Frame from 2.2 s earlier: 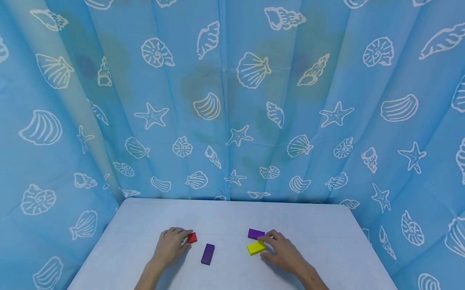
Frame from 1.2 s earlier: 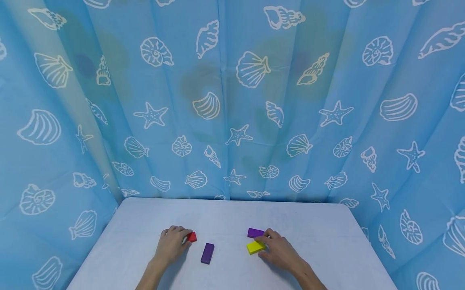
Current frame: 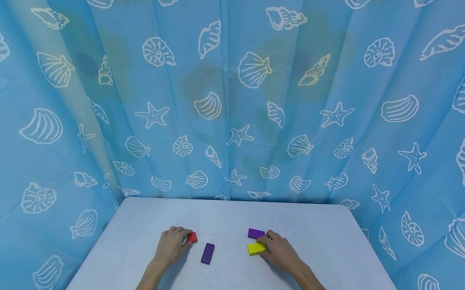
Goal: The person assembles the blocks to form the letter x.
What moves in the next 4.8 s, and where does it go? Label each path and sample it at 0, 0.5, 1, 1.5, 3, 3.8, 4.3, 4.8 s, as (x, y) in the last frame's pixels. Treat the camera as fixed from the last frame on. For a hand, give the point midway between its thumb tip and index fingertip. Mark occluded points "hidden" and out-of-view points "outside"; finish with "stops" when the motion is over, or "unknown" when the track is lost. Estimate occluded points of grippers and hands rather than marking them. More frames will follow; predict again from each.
red block: (193, 238) (195, 237) (197, 237) (200, 238) (209, 241) (213, 243) (215, 244) (217, 246)
left hand: (197, 234) (199, 235) (202, 234) (205, 235) (214, 238) (218, 240) (220, 242) (222, 242)

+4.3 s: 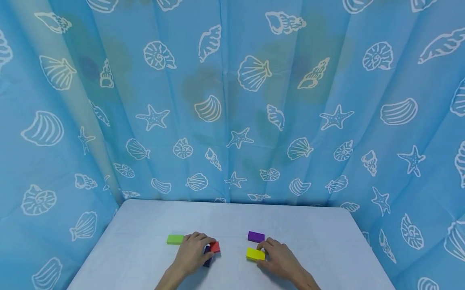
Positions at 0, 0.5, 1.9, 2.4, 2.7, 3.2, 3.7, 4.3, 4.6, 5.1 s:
red block: (215, 246) (217, 248) (221, 252) (223, 254) (224, 255) (226, 256) (228, 257) (229, 258) (230, 260) (231, 263)
yellow block: (256, 255) (256, 255) (254, 257) (254, 259) (254, 259) (254, 261) (253, 262) (252, 263) (252, 265) (251, 267)
left hand: (220, 244) (221, 244) (225, 249) (227, 251) (228, 251) (229, 252) (231, 253) (232, 254) (234, 255) (236, 258)
right hand: (259, 252) (260, 253) (258, 254) (257, 257) (257, 258) (256, 259) (256, 260) (255, 261) (255, 262) (254, 265)

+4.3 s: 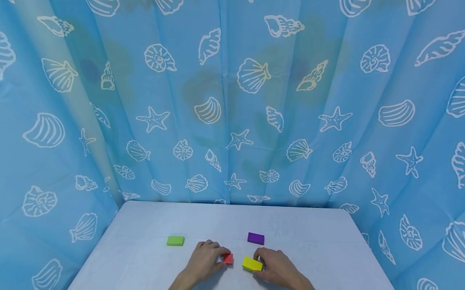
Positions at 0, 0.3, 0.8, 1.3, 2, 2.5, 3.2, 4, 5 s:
red block: (229, 259) (230, 261) (231, 264) (233, 267) stops
yellow block: (252, 264) (251, 266) (251, 268) (249, 272) (248, 274) (248, 274) (248, 275) (247, 275) (244, 277)
left hand: (232, 255) (234, 256) (236, 259) (238, 261) stops
right hand: (255, 262) (255, 264) (254, 266) (252, 270) (252, 274) (251, 274) (251, 274) (248, 272) (241, 269)

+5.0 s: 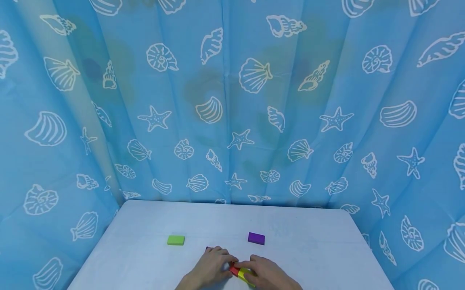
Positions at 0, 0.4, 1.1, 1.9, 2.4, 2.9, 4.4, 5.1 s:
left hand: (240, 263) (239, 263) (233, 256) (220, 247) (217, 248) stops

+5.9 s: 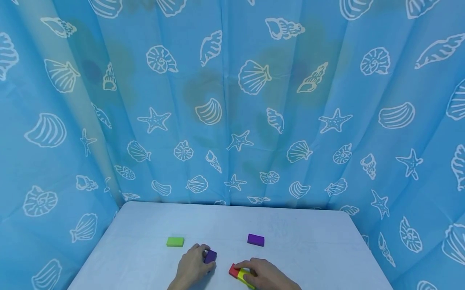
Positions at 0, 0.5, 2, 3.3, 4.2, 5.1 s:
dark purple block: (210, 257) (211, 257) (214, 258) (215, 261) (217, 264) (219, 267)
left hand: (217, 253) (218, 254) (220, 255) (222, 257) (224, 261) (226, 263)

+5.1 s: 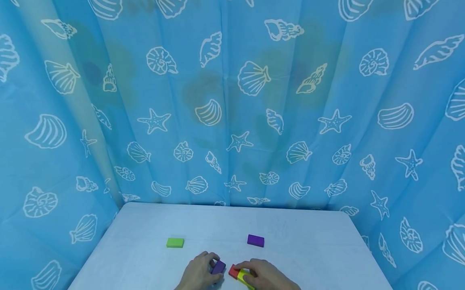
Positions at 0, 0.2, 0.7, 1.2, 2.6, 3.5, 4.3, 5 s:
dark purple block: (219, 267) (219, 268) (221, 270) (222, 271) (221, 274) (225, 278) (227, 281) (229, 280)
left hand: (226, 264) (226, 265) (227, 267) (229, 268) (228, 271) (232, 274) stops

